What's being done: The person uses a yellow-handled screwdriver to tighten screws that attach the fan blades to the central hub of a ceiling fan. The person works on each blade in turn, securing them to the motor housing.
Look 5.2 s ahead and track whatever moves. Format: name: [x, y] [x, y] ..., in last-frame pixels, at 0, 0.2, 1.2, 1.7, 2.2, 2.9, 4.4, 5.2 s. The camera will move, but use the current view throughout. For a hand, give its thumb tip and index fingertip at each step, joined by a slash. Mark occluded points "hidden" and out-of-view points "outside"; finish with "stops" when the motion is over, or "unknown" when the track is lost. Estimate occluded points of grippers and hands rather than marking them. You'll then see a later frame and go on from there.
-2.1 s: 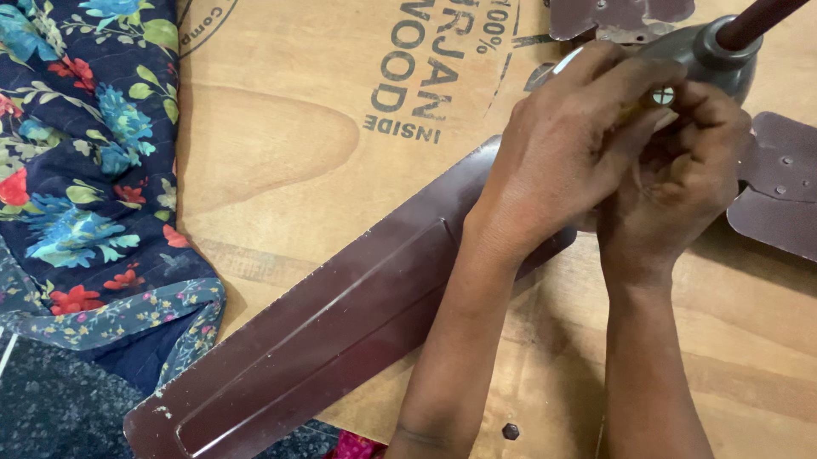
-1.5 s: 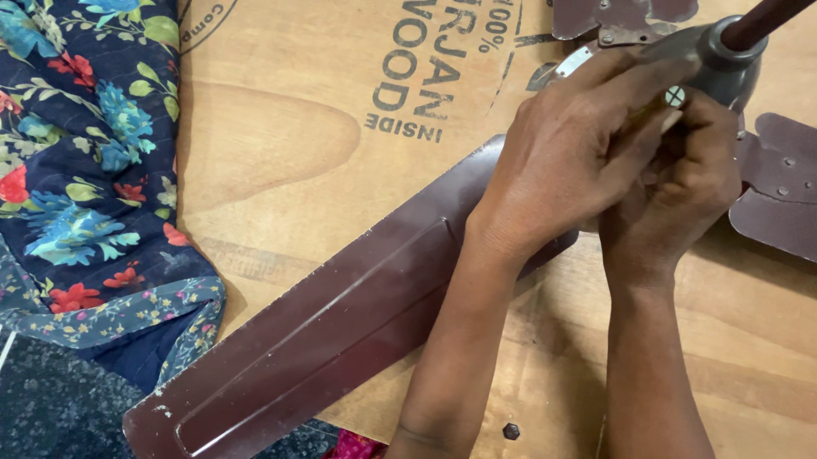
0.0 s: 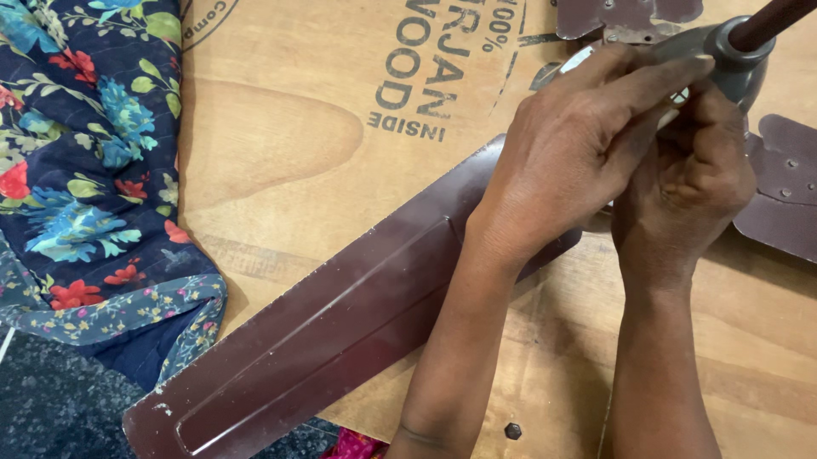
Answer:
yellow-handled screwdriver: [656, 112] [657, 111] [655, 112] [651, 111] [650, 110] [646, 109] [623, 109] [638, 105]
left hand: [668, 114]/[686, 71] [668, 112]/[688, 68] [661, 112]/[682, 71] [661, 108]/[680, 71] [671, 110]/[674, 74] [674, 112]/[669, 71] [672, 98]/[645, 66] [654, 99]/[665, 56]
right hand: [642, 115]/[653, 114] [644, 107]/[656, 104] [644, 108]/[657, 98] [640, 114]/[657, 93] [640, 105]/[664, 86] [640, 112]/[653, 103] [628, 122]/[625, 155] [625, 128]/[628, 114]

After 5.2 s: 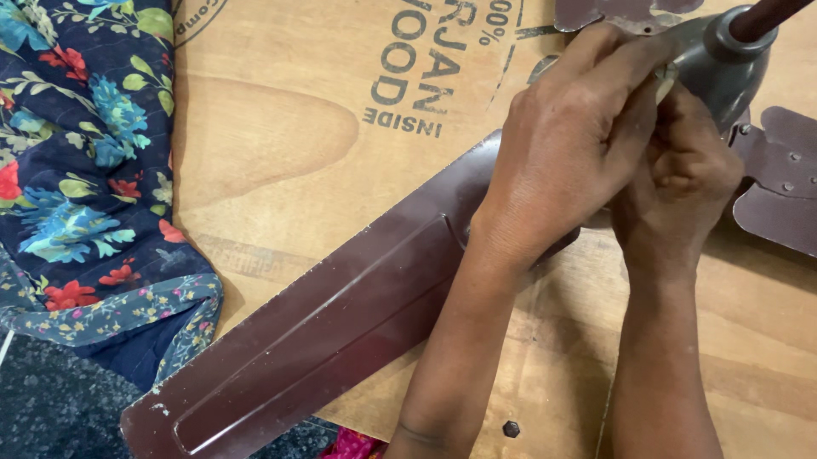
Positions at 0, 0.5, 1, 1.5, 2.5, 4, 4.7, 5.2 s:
left hand: [654, 90]/[665, 45] [668, 102]/[674, 49] [676, 105]/[667, 54] [668, 107]/[666, 49] [667, 101]/[656, 51] [665, 105]/[656, 57] [672, 104]/[665, 66] [675, 104]/[662, 68]
right hand: [625, 120]/[628, 106] [640, 115]/[638, 145] [642, 101]/[634, 121] [649, 108]/[633, 118] [647, 108]/[634, 103] [651, 110]/[654, 90] [650, 101]/[641, 123] [651, 105]/[655, 90]

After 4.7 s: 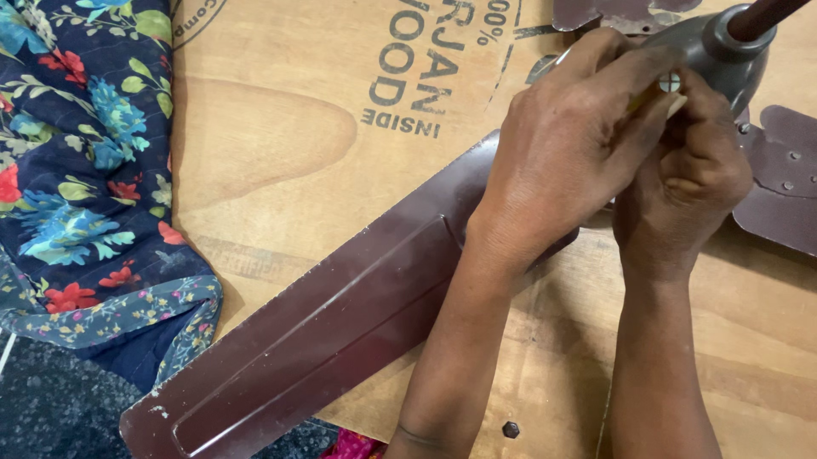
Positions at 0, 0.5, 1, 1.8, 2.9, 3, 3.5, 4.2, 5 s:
yellow-handled screwdriver: [640, 102] [641, 102] [636, 103] [638, 98] [637, 102] [637, 101] [634, 101] [622, 101] [615, 102]
left hand: [671, 100]/[664, 61] [674, 100]/[661, 63] [673, 97]/[660, 64] [675, 94]/[662, 55] [673, 110]/[657, 47] [662, 101]/[658, 51] [665, 99]/[651, 47] [653, 99]/[636, 58] [651, 104]/[634, 64]
right hand: [649, 97]/[640, 119] [650, 101]/[654, 86] [650, 105]/[643, 101] [654, 102]/[650, 77] [648, 92]/[650, 87] [643, 95]/[653, 80] [640, 96]/[654, 75] [631, 96]/[642, 78] [617, 98]/[653, 70]

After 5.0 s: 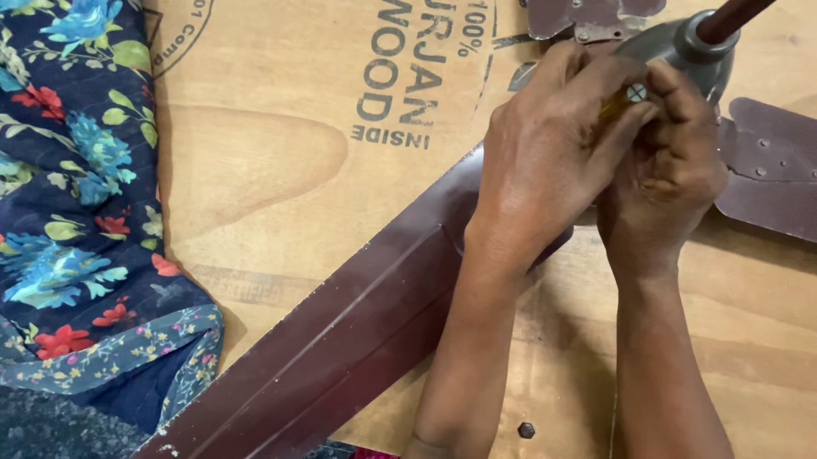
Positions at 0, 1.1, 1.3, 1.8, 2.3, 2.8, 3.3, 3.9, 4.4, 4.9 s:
yellow-handled screwdriver: [611, 110] [610, 108] [617, 109] [616, 111] [618, 111] [624, 106] [628, 105] stops
left hand: [647, 111]/[629, 75] [653, 111]/[629, 64] [645, 110]/[645, 58] [655, 112]/[644, 51] [660, 110]/[641, 74] [651, 107]/[640, 77] [644, 108]/[645, 75] [648, 101]/[643, 67] [641, 100]/[645, 59] [631, 101]/[643, 52]
right hand: [612, 105]/[645, 78] [624, 105]/[639, 81] [617, 100]/[633, 85] [632, 108]/[631, 113] [623, 110]/[628, 103] [626, 106]/[637, 101] [622, 103]/[635, 97] [622, 113]/[637, 94] [627, 113]/[632, 101] [618, 111]/[627, 105]

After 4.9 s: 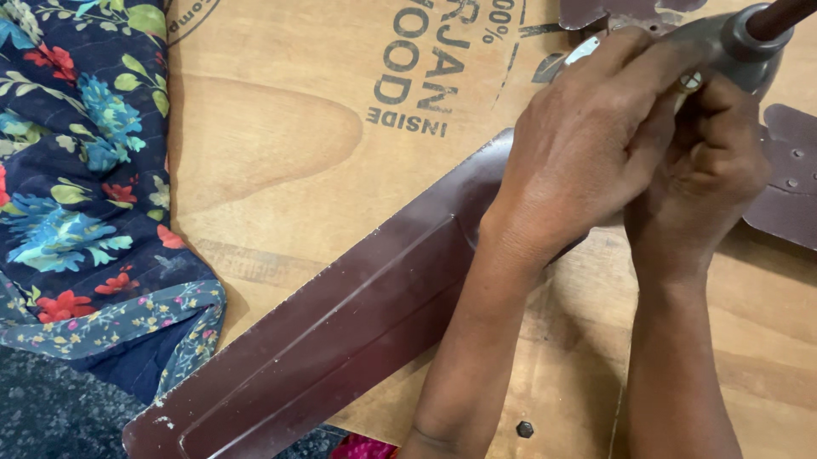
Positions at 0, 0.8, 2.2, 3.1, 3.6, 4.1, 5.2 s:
left hand: [669, 97]/[688, 45] [689, 103]/[680, 43] [676, 104]/[675, 47] [667, 104]/[687, 39] [673, 108]/[687, 47] [672, 103]/[693, 44] [659, 104]/[681, 44]
right hand: [652, 108]/[662, 103] [653, 110]/[668, 95] [652, 113]/[650, 118] [645, 116]/[646, 118] [649, 117]/[647, 127] [651, 110]/[645, 121] [642, 115]/[640, 128]

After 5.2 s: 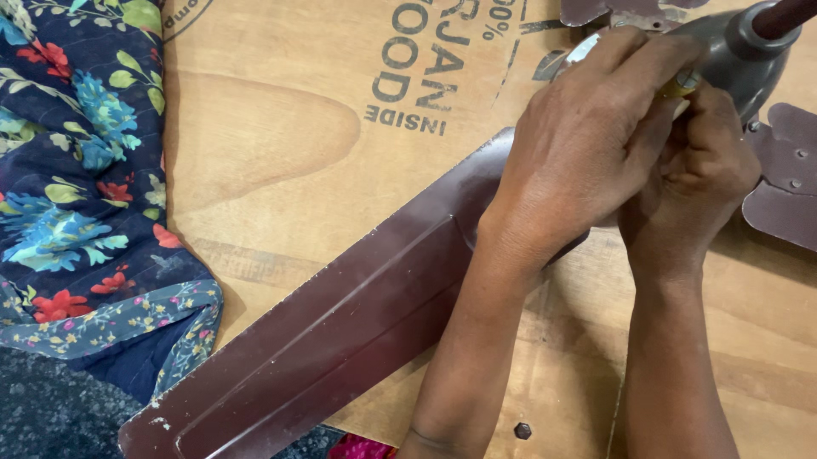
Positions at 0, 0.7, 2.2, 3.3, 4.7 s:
yellow-handled screwdriver: [664, 94] [664, 101] hidden [664, 101] [613, 60]
left hand: [665, 101]/[688, 40] [677, 101]/[686, 57] [695, 120]/[682, 109] [599, 126]/[619, 71] [555, 77]/[552, 75]
right hand: [647, 113]/[645, 125] [659, 107]/[667, 102] [646, 77]/[705, 108] [642, 98]/[689, 51] [587, 61]/[624, 16]

